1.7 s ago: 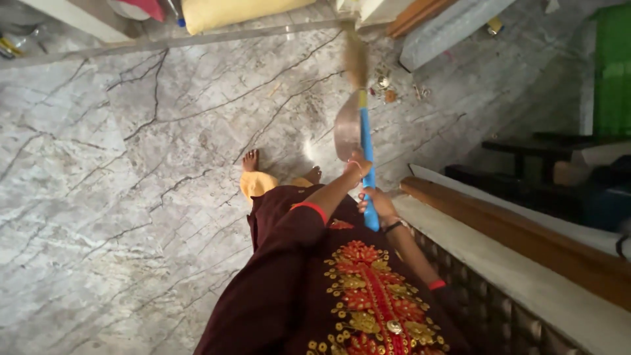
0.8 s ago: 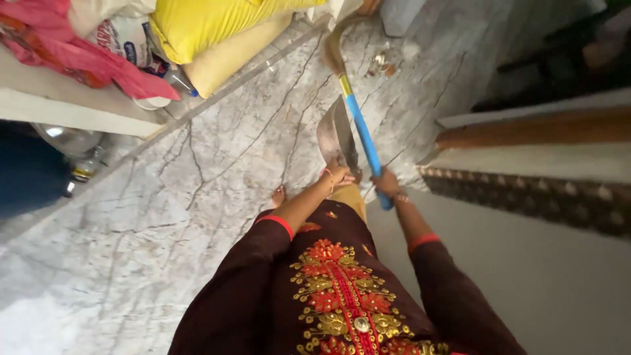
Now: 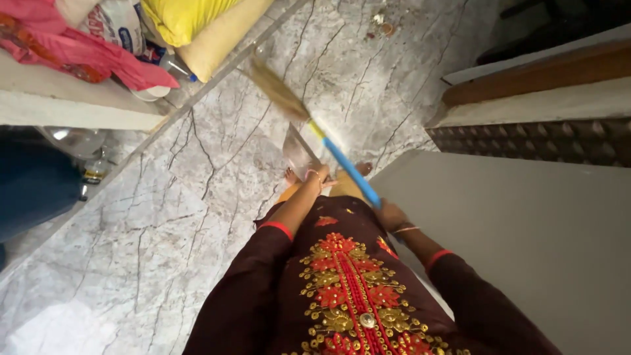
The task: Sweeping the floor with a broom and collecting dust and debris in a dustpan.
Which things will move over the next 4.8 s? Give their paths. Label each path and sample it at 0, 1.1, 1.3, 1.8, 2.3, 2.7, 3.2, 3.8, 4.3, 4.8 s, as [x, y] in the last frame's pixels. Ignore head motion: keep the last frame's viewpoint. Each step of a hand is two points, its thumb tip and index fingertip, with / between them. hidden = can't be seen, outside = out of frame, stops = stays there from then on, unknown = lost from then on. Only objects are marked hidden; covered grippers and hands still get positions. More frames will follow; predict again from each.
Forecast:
grass broom with blue handle: [323, 139] [352, 88] [360, 69] [383, 72] [360, 61] [396, 23] [389, 24] [294, 161] [329, 24] [350, 30]
grey-brown dustpan: [301, 151] [307, 126] [315, 121] [342, 98] [344, 55] [360, 42] [317, 46] [300, 153] [290, 52] [321, 23]
left hand: [325, 168]/[324, 165] [324, 149]/[326, 152] [329, 141]/[332, 145] [350, 121]/[347, 127] [363, 89]/[362, 93] [356, 71]/[352, 79] [317, 78]/[314, 85] [285, 160]/[284, 152] [289, 93]/[290, 97] [295, 50]/[302, 49]
right hand: [372, 206]/[379, 204] [367, 156]/[371, 168] [362, 161]/[371, 165] [397, 141]/[405, 149] [385, 132]/[392, 135] [371, 113]/[380, 123] [357, 99]/[362, 111] [229, 221]/[229, 235] [286, 83]/[279, 88] [273, 96]/[275, 107]

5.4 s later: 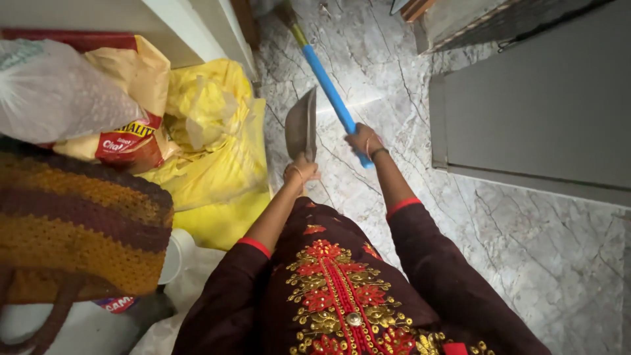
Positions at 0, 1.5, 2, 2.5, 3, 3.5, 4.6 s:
grass broom with blue handle: [310, 54] [396, 108] [339, 59] [422, 29] [379, 28] outside [349, 5]
grey-brown dustpan: [302, 126] [338, 103] [310, 78] [346, 43] [352, 55] [351, 26] outside
left hand: [314, 165]/[308, 155] [345, 138]/[343, 132] [334, 109]/[328, 105] [365, 82]/[358, 79] [371, 82]/[362, 78] [354, 43]/[356, 49] [320, 3]/[320, 10]
right hand: [346, 137]/[351, 135] [395, 222]/[407, 214] [364, 135]/[371, 134] [453, 155]/[464, 132] [395, 97]/[397, 100] [421, 92]/[427, 92] [381, 61]/[377, 57]

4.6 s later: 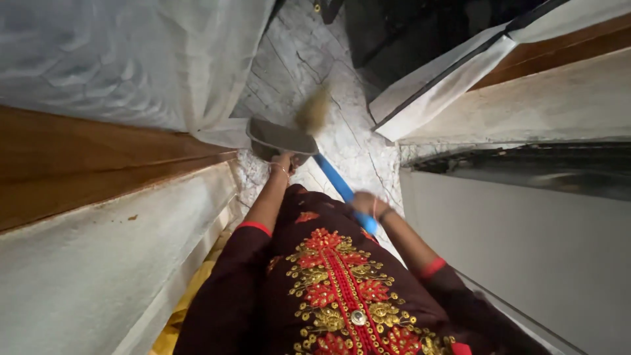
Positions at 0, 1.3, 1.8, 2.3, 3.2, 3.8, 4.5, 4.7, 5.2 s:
grass broom with blue handle: [320, 160] [375, 97] [373, 103] [352, 93] [380, 24] [384, 6] [360, 52] [336, 73] [342, 77]
grey-brown dustpan: [280, 140] [310, 120] [315, 101] [311, 72] [298, 48] [301, 21] [267, 48] [285, 51] [287, 65]
left hand: [294, 150]/[295, 154] [315, 142]/[316, 144] [322, 125]/[322, 125] [328, 95]/[327, 103] [309, 75]/[309, 78] [293, 52]/[300, 63] [275, 83]/[274, 86] [294, 85]/[295, 88] [299, 94]/[299, 99]
right hand: [353, 211]/[349, 206] [364, 127]/[365, 130] [373, 173]/[378, 173] [378, 144]/[373, 147] [386, 120]/[375, 120] [342, 42]/[340, 46] [349, 148]/[360, 143] [336, 141]/[345, 140] [349, 155]/[356, 152]

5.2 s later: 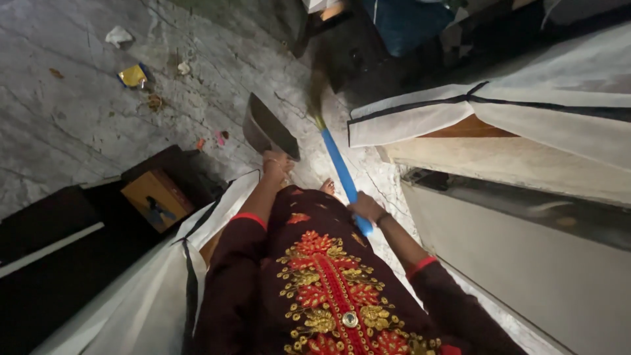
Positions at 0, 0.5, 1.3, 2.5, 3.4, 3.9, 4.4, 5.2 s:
grass broom with blue handle: [325, 134] [327, 130] [274, 98] [240, 23] outside outside [123, 19] [175, 79]
grey-brown dustpan: [269, 129] [271, 141] [257, 144] [234, 102] [245, 70] [230, 71] [206, 94] [211, 119]
left hand: [288, 153]/[289, 158] [286, 165]/[284, 170] [272, 170]/[274, 174] [255, 126]/[245, 122] [267, 84]/[268, 82] [244, 74]/[255, 78] [223, 91]/[237, 92] [227, 125]/[234, 124]
right hand: [348, 209]/[355, 204] [363, 218]/[367, 211] [319, 166]/[319, 166] [300, 98]/[299, 100] [290, 49]/[291, 57] [314, 40]/[318, 47] [214, 30]/[221, 36] [242, 64]/[248, 81]

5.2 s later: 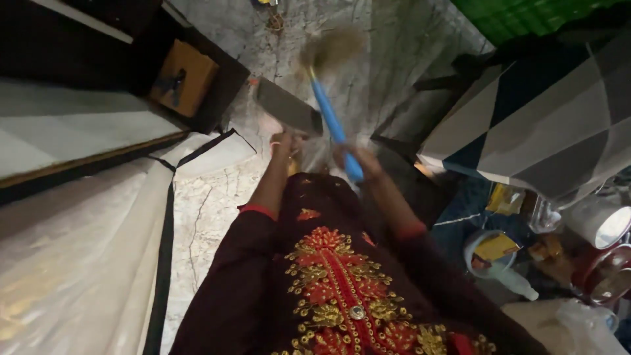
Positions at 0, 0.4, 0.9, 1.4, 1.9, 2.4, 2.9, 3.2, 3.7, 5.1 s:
grass broom with blue handle: [318, 91] [365, 30] [387, 73] outside outside [354, 33] [294, 134] [315, 64] [335, 57] outside
grey-brown dustpan: [288, 109] [267, 96] [287, 71] [319, 46] [331, 16] [306, 84] [309, 138] [327, 100] [349, 78] [348, 72]
left hand: [289, 127]/[292, 132] [281, 124]/[281, 124] [297, 94]/[298, 102] [334, 68]/[332, 73] [345, 37]/[352, 39] [325, 89]/[324, 88] [322, 121]/[328, 115] [339, 89]/[345, 77] [356, 67]/[366, 57] [360, 64]/[368, 66]
right hand: [357, 150]/[344, 157] [362, 132]/[364, 133] [366, 114]/[363, 120] [397, 87]/[397, 96] outside outside [361, 80]/[366, 76] [385, 10]/[388, 16] outside outside

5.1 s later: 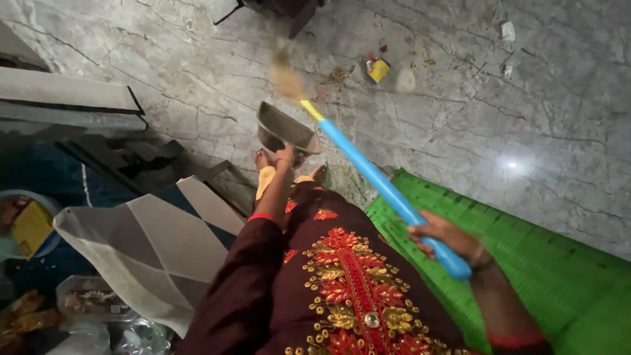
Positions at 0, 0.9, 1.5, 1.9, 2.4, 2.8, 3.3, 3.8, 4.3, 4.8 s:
grass broom with blue handle: [328, 128] [358, 130] [208, 84] [289, 105] [372, 86] [343, 94] [351, 127] [321, 175] [416, 122] [329, 190]
grey-brown dustpan: [287, 130] [274, 139] [253, 145] [268, 138] [325, 126] [286, 130] [280, 129] [295, 142] [312, 137] [302, 137]
left hand: [292, 140]/[291, 152] [280, 148]/[259, 156] [272, 160]/[274, 168] [285, 155]/[286, 162] [324, 145]/[319, 149] [290, 145]/[280, 152] [294, 150]/[291, 155] [301, 155]/[301, 164] [313, 158]/[309, 164] [309, 162]/[303, 168]
right hand: [413, 230]/[404, 220] [388, 221]/[381, 219] [273, 134]/[269, 139] [333, 164]/[335, 169] [362, 178]/[365, 179] [351, 156]/[350, 158] [369, 235]/[379, 227] [367, 244]/[378, 244] [395, 201]/[398, 214] [366, 271]/[376, 273]

